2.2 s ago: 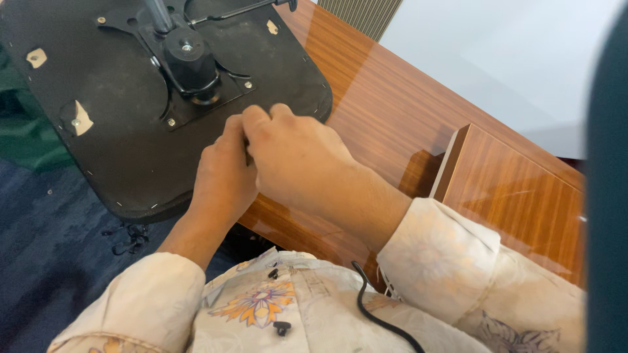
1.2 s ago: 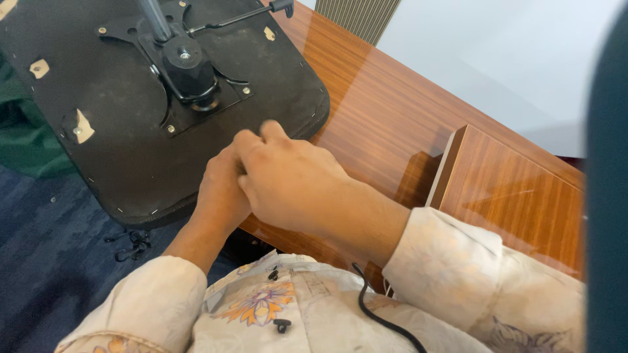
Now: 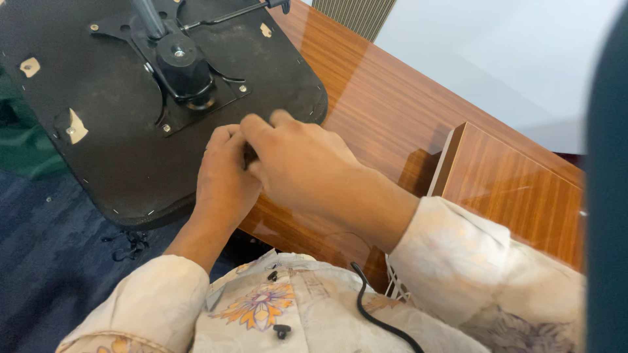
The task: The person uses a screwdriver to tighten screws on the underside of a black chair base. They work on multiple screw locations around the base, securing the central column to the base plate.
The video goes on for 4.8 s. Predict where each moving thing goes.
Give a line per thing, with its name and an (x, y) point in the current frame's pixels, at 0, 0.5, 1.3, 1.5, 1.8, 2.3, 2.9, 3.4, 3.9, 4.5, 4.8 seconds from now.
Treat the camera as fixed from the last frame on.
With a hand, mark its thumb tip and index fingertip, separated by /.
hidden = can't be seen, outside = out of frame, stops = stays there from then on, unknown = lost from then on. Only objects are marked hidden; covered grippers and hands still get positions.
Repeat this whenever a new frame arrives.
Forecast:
black-handled screwdriver: (249, 154) (246, 159) (246, 158) (248, 154) (258, 142) (247, 157) (248, 160) (248, 162) (247, 159) (252, 163) (262, 145)
right hand: (254, 166)/(252, 140) (247, 147)/(261, 135) (268, 174)/(254, 144) (259, 166)/(255, 143) (248, 153)/(268, 139) (244, 138)/(270, 135) (248, 142)/(272, 142) (252, 156)/(266, 142) (260, 169)/(249, 142) (274, 175)/(253, 148) (261, 151)/(282, 143)

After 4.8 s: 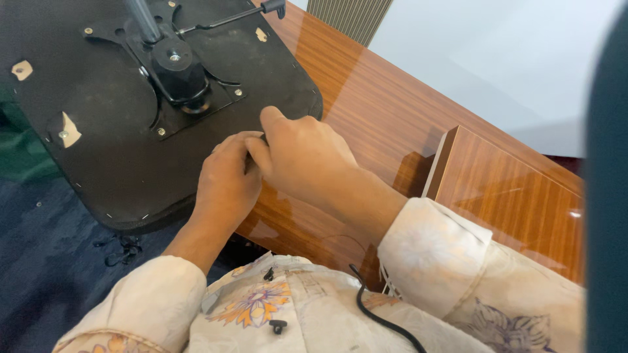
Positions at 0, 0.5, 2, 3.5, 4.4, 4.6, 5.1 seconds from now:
black-handled screwdriver: (259, 143) (249, 147) (259, 146) (250, 150) (261, 145) (248, 158) (252, 153)
left hand: (258, 156)/(263, 138) (257, 158)/(259, 140) (256, 158)/(259, 137) (258, 156)/(256, 138) (256, 161)/(261, 141) (258, 157)/(255, 153) (262, 158)/(260, 143)
right hand: (258, 149)/(279, 141) (254, 155)/(267, 140) (255, 162)/(272, 141) (257, 164)/(259, 134) (255, 160)/(266, 137) (276, 175)/(255, 145) (265, 169)/(260, 140)

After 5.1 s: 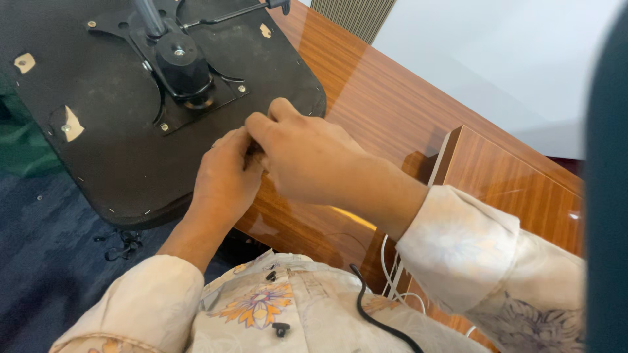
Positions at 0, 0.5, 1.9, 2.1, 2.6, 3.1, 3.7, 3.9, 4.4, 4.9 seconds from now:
black-handled screwdriver: (254, 149) (251, 151) (251, 155) (253, 151) (256, 147) (257, 152) (254, 157) (250, 164) (250, 155) (256, 144)
right hand: (268, 165)/(262, 136) (251, 143)/(270, 132) (270, 170)/(257, 138) (259, 153)/(267, 133) (276, 175)/(271, 134) (281, 171)/(271, 142) (285, 180)/(266, 147) (252, 154)/(262, 137) (274, 173)/(258, 138) (272, 169)/(263, 132)

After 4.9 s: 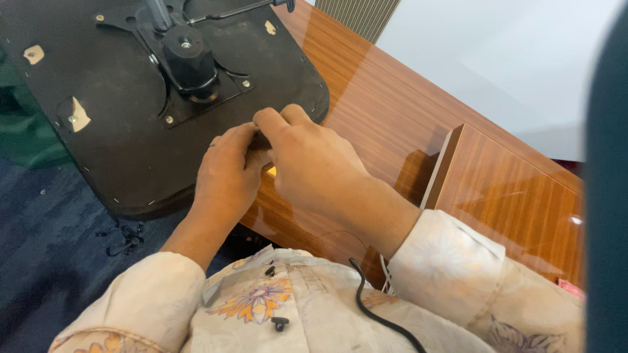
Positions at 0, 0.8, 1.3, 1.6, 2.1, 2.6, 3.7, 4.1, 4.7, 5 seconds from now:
black-handled screwdriver: (260, 141) (274, 155) (272, 165) (262, 156) (259, 153) (250, 151) (254, 152) (243, 163) (262, 159) (260, 198)
left hand: (271, 154)/(262, 132) (248, 136)/(255, 146) (258, 145)/(266, 153) (250, 138)/(260, 146) (249, 137)/(260, 145) (251, 138)/(262, 143) (238, 149)/(248, 148) (236, 152)/(247, 148) (195, 164)/(204, 173) (170, 169)/(176, 179)
right hand: (275, 166)/(268, 129) (249, 161)/(291, 151) (267, 176)/(289, 168) (258, 174)/(276, 159) (256, 169)/(270, 155) (257, 164)/(257, 148) (256, 195)/(237, 154) (245, 184)/(240, 156) (272, 166)/(284, 163) (273, 198)/(277, 199)

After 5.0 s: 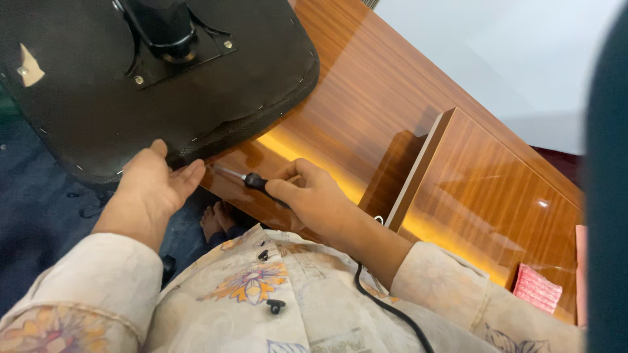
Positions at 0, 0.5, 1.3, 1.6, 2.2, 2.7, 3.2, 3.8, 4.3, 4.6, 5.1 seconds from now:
black-handled screwdriver: (255, 181) (299, 126) (312, 69) (306, 62) (311, 73) (308, 70) (311, 95) (306, 174) (283, 169) (285, 165) (277, 168)
black office chair seat with column: (145, 53) (137, 50) (145, 42) (144, 42) (148, 47) (148, 50) (160, 50) (133, 27) stops
left hand: (161, 146)/(168, 157) (141, 153)/(141, 161) (118, 143)/(120, 156) (113, 142)/(120, 155) (116, 143)/(121, 157) (116, 146)/(119, 161) (124, 160)/(125, 166) (218, 130)/(223, 110) (220, 109)/(215, 104) (227, 120)/(221, 113) (226, 118)/(220, 113)
right hand: (268, 182)/(272, 182) (308, 147)/(302, 134) (292, 77)/(303, 88) (293, 78)/(299, 82) (283, 70)/(288, 82) (294, 83)/(297, 88) (295, 108)/(294, 114) (298, 194)/(300, 184) (288, 195)/(290, 175) (288, 190)/(290, 172) (282, 190)/(284, 172)

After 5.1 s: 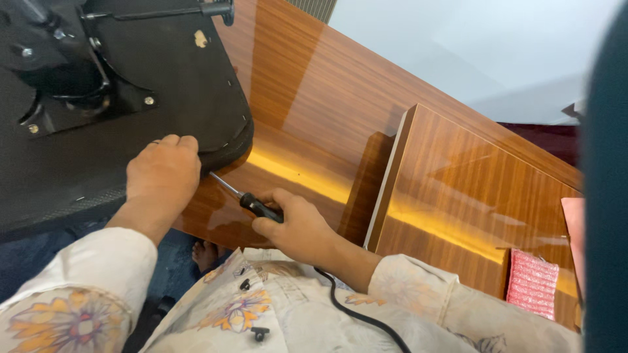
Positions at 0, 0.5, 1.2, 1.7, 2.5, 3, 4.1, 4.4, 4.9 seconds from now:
black-handled screwdriver: (249, 202) (252, 202) (242, 193) (245, 187) hidden hidden (221, 140) (218, 137) (215, 133)
left hand: (192, 157)/(186, 153) (193, 157)/(187, 155) (199, 165)/(191, 158) (215, 172)/(211, 159) (210, 163)/(208, 155) (211, 170)/(208, 161) (222, 184)/(212, 144) stops
right hand: (257, 225)/(258, 204) (258, 224)/(257, 208) (251, 234)/(245, 190) (244, 213)/(243, 182) (222, 164)/(224, 141) (210, 170)/(189, 139) (236, 148)/(225, 129) (232, 146)/(224, 126) (230, 141)/(214, 115)

